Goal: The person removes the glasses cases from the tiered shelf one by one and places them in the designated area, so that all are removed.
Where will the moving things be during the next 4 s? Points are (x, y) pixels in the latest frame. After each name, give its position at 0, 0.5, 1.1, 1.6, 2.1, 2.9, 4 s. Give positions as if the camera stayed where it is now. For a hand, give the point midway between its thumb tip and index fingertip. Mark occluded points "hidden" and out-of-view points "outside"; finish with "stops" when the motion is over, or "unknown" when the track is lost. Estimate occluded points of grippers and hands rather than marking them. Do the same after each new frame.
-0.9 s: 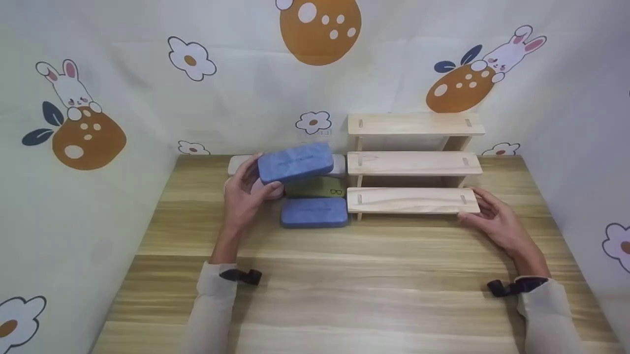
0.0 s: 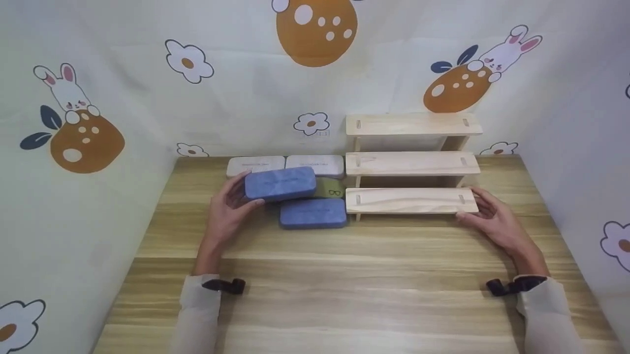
blue glasses case: (281, 184) (272, 195) (250, 203) (245, 210) stops
left hand: (251, 189) (242, 199) (221, 206) (215, 212) (217, 214) (220, 216) (223, 213)

